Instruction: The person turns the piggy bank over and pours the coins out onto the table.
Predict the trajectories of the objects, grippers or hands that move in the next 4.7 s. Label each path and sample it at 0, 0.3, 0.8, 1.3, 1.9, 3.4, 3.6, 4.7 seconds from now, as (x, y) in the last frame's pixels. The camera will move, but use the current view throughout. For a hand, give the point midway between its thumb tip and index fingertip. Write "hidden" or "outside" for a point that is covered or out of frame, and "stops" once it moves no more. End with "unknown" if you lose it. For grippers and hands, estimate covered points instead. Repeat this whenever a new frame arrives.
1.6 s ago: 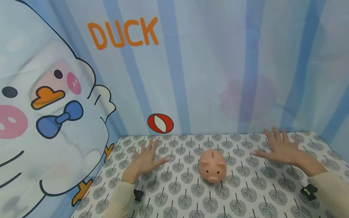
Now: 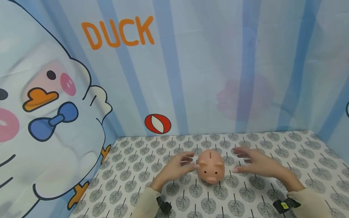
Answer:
left hand: (194, 155) (198, 157) (201, 158) (202, 159) (203, 158) (203, 155) (203, 153) (206, 158)
right hand: (227, 155) (222, 157) (215, 159) stops

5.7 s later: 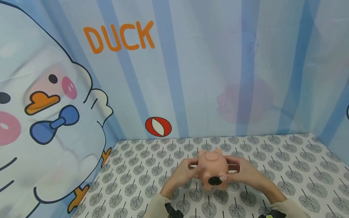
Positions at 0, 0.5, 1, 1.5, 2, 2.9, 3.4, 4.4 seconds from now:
black round piggy bank plug: (215, 180) (216, 174) (217, 174) (215, 171) (213, 166) (215, 162) (216, 162) (213, 163)
right hand: (215, 161) (219, 157) (218, 157) (220, 152) (217, 158) (215, 160) (215, 161) (211, 162)

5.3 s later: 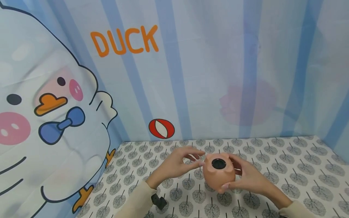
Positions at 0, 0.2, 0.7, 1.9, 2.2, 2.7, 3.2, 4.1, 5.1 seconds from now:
pink piggy bank: (219, 173) (219, 174) (220, 175) (220, 177) stops
black round piggy bank plug: (219, 163) (219, 166) (219, 167) stops
left hand: (202, 155) (205, 155) (214, 160) (217, 164) stops

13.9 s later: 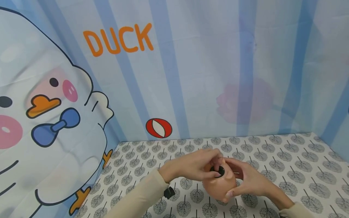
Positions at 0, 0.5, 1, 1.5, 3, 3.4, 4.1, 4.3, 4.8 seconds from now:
black round piggy bank plug: (218, 171) (215, 174) (216, 174) (218, 170) (208, 162) (190, 158) (170, 161) (163, 164) (153, 163)
left hand: (216, 165) (216, 168) (214, 168) (213, 170) (201, 163) (185, 159) (168, 163) (162, 164) (153, 164)

